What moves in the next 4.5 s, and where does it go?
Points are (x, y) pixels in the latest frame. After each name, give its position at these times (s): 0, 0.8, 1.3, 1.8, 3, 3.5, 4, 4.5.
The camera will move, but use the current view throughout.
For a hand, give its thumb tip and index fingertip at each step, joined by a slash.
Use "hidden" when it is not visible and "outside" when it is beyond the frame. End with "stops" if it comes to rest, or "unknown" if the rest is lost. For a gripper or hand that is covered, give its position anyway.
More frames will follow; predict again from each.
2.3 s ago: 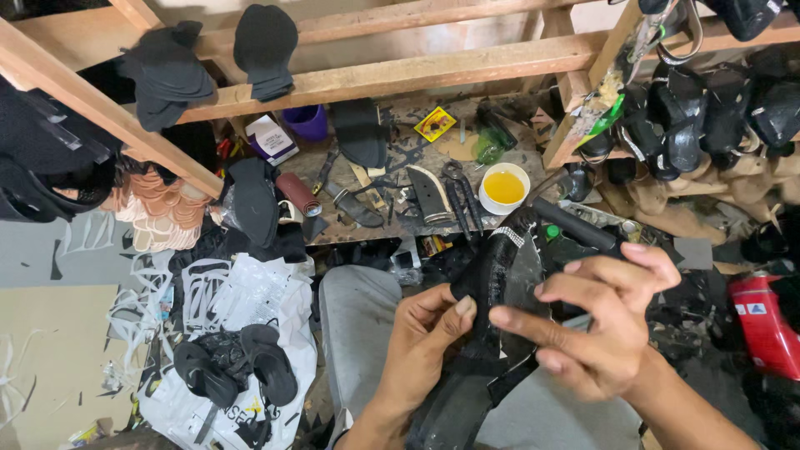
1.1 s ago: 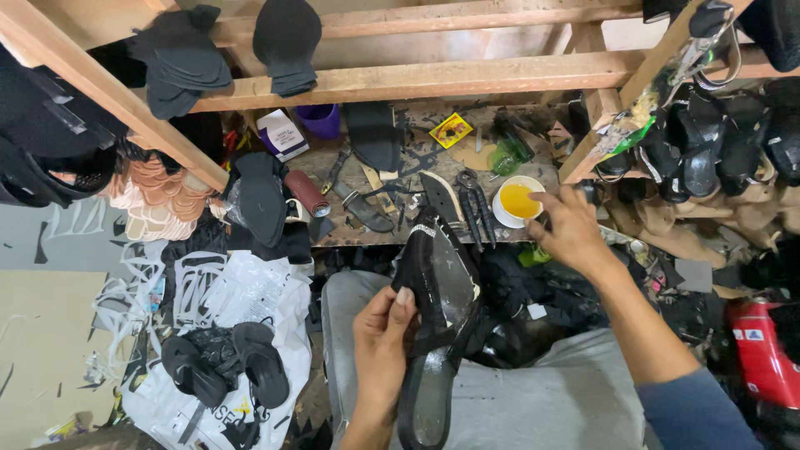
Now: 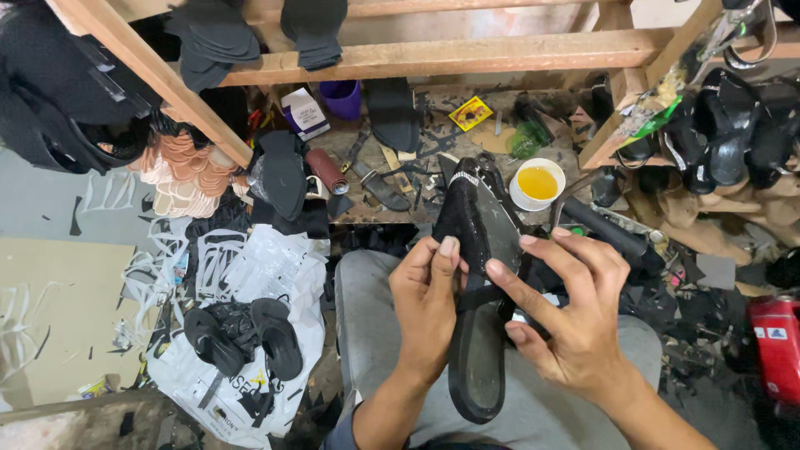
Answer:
black sandal with rhinestone straps: (479, 285) (470, 288) (469, 290) (470, 291) (472, 288) (469, 289) (475, 301) (500, 256)
left hand: (450, 243)/(460, 271) (440, 243)/(451, 272) (441, 245)/(452, 271) (442, 245)/(452, 272) (442, 244)/(452, 272) (437, 244)/(448, 273) (437, 253)/(454, 260) (358, 300)/(403, 303)
right hand: (508, 325)/(494, 269) (491, 329)/(485, 284) (492, 339)/(485, 293) (493, 346)/(482, 306) (495, 351)/(481, 315) (490, 328)/(484, 296) (528, 253)/(554, 179) (552, 227)/(597, 164)

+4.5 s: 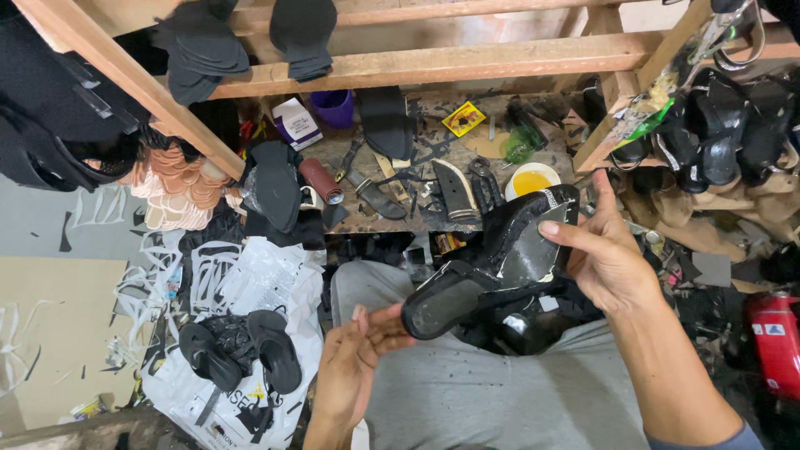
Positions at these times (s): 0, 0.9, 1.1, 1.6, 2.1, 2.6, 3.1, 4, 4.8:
black sandal with rhinestone straps: (498, 262) (470, 286) (468, 280) (427, 278) (461, 249) (473, 246) (477, 247) (487, 257) (496, 265)
left hand: (356, 312)/(401, 313) (404, 289)/(463, 278) (424, 281)/(465, 268) (391, 294)/(423, 276) (423, 265)/(446, 252) (429, 265)/(458, 245) (434, 258)/(467, 239) (441, 261)/(466, 260) (453, 261)/(477, 271)
right hand: (549, 232)/(591, 167) (509, 236)/(535, 180) (505, 232)/(548, 176) (552, 212)/(527, 187) (492, 313)/(465, 271) (472, 330)/(468, 273) (473, 364)/(454, 305) (469, 385)/(448, 333) (468, 380)/(446, 335)

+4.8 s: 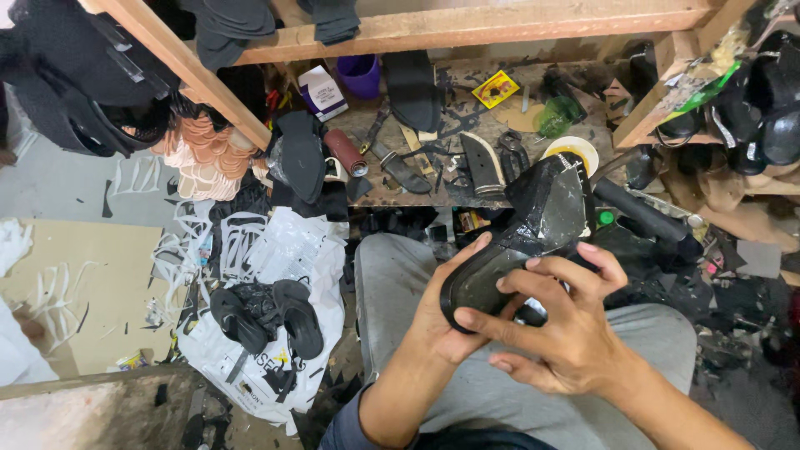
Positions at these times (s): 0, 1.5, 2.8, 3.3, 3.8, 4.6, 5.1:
black sandal with rhinestone straps: (522, 243) (447, 250) (476, 302) (479, 305) (471, 306) (454, 302) (445, 305)
left hand: (477, 237)/(502, 247) (394, 244)/(399, 219) (435, 238)/(472, 226) (442, 240)/(478, 228) (434, 237)/(472, 227) (423, 232)/(455, 225) (417, 235)/(452, 231)
right hand: (488, 355)/(467, 309) (501, 310)/(507, 242) (528, 249)/(493, 194) (536, 251)/(478, 211) (538, 260)/(468, 247) (515, 280)/(464, 265) (583, 186)/(564, 163)

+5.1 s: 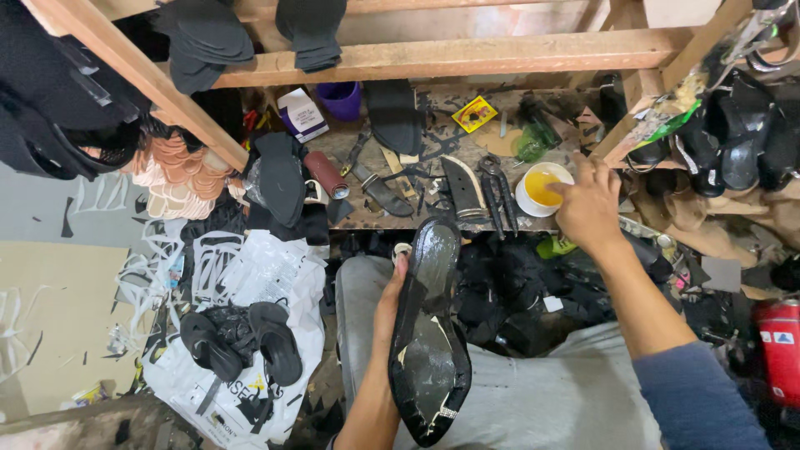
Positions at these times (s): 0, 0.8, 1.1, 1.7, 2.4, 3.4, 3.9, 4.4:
black sandal with rhinestone straps: (429, 330) (442, 305) (466, 315) (495, 332) (486, 338) (481, 335) (469, 325) (499, 372)
left hand: (400, 259)/(435, 254) (424, 236)/(460, 255) (447, 237)/(480, 237) (480, 249)/(515, 254) (474, 250)/(508, 253) (454, 255)/(491, 259) (430, 246)/(474, 267) (460, 288)/(492, 288)
right hand: (560, 208)/(541, 186) (474, 389)/(442, 352) (505, 360)/(464, 322) (541, 303)/(510, 264) (520, 305)/(503, 272) (495, 429)/(478, 379) (580, 371)/(580, 287) outside/(590, 328)

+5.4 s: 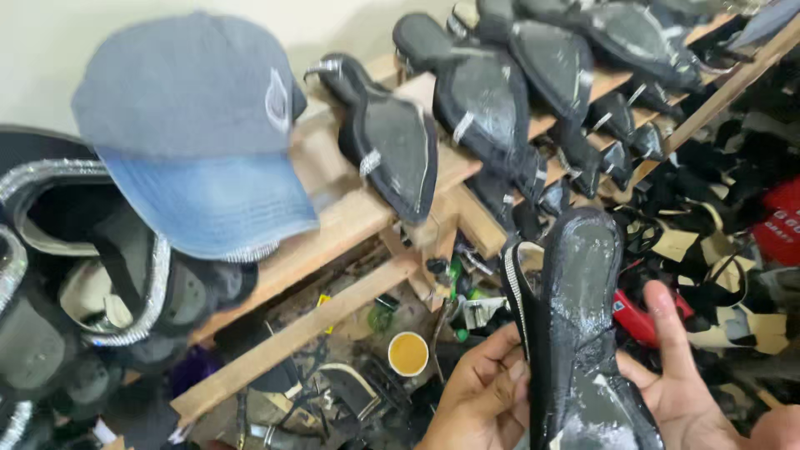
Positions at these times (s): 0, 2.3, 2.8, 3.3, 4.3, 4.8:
black sandal with rhinestone straps: (581, 356) (690, 20) outside outside hidden hidden
right hand: (766, 381)/(642, 297) outside outside outside (478, 433)/(481, 355) outside

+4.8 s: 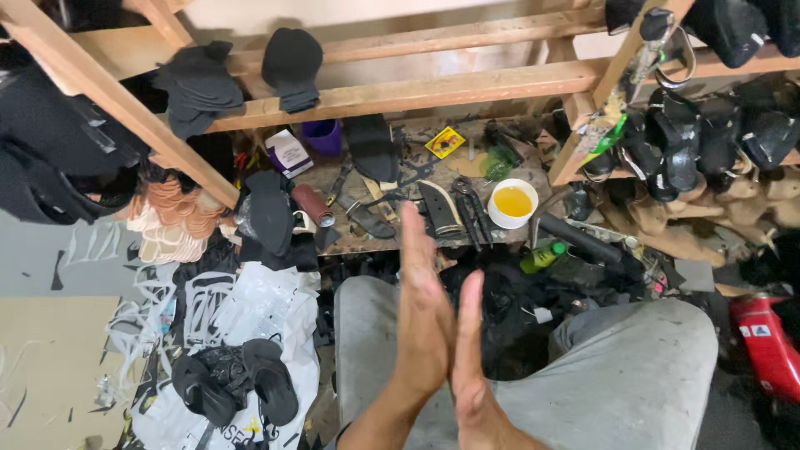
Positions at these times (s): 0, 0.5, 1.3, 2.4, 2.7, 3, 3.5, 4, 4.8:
black sandal with rhinestone straps: hidden (326, 393) (326, 393) (355, 398) (417, 359) (484, 343) (439, 326) (438, 301) (457, 296)
left hand: (447, 298)/(410, 224) (400, 287)/(373, 245) (492, 353)/(488, 314) (329, 374)/(340, 370) (336, 334)/(352, 308) (437, 346)/(483, 308) (402, 320)/(444, 287) (417, 290)/(442, 269) (448, 295)/(455, 274)
right hand: (496, 371)/(485, 246) (460, 346)/(454, 279) (500, 257)/(560, 217) (419, 340)/(424, 288) (435, 295)/(483, 215) (500, 249)/(576, 165) (496, 221)/(506, 194) (508, 207)/(521, 210) (503, 298)/(467, 251)

